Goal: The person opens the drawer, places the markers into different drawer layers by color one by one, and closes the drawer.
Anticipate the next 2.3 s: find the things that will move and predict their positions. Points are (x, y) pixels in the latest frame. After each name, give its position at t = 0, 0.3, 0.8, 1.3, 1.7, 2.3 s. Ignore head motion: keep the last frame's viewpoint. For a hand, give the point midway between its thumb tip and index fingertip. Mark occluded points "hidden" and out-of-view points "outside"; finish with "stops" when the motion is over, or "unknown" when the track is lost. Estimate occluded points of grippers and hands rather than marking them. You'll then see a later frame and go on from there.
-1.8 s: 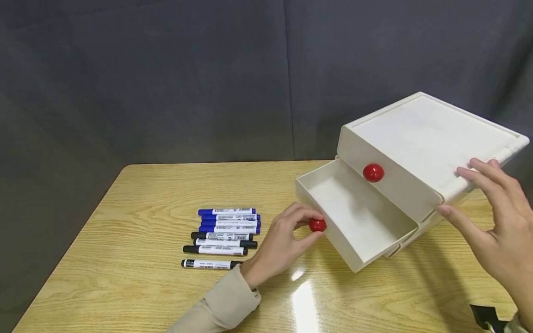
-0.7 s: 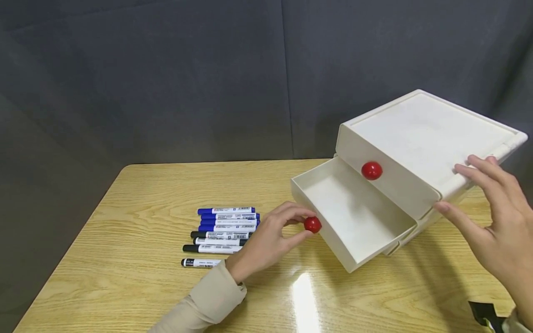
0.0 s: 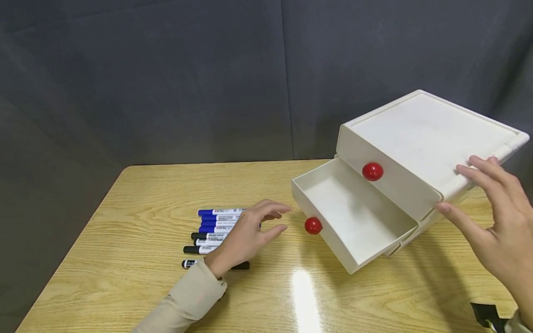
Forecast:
left hand: (289, 215) (279, 213) (266, 210) (250, 209) (240, 206) (227, 203)

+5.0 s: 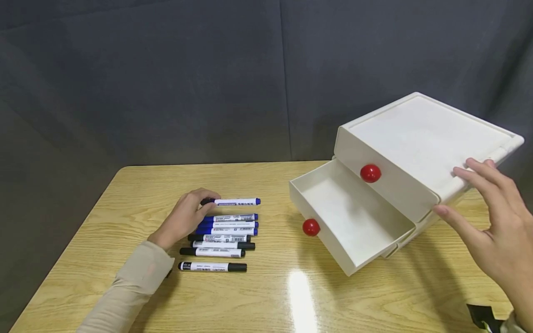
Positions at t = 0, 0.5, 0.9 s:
blue-capped white marker: (231, 202) (241, 198) (254, 196)
left hand: (222, 199) (231, 194) (243, 191)

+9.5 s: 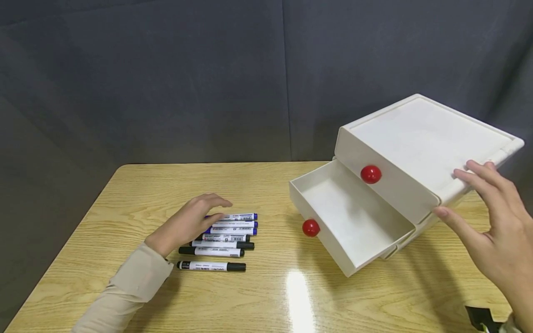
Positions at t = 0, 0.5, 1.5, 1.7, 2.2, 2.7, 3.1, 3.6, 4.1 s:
blue-capped white marker: (229, 217) (229, 217) (229, 217) (229, 217) (229, 217) (229, 217) (229, 212) (233, 206) (238, 198)
left hand: (232, 207) (225, 210) (218, 216) (218, 215) (218, 214) (218, 213) (219, 210) (221, 204) (225, 195)

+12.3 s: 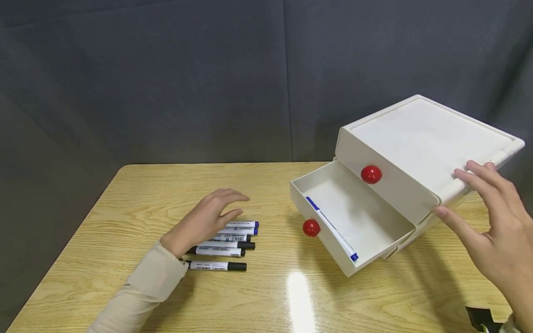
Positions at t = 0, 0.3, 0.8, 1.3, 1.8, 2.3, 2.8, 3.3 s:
left hand: (249, 204) (243, 206) (235, 209) (230, 214) (226, 219) (221, 219) stops

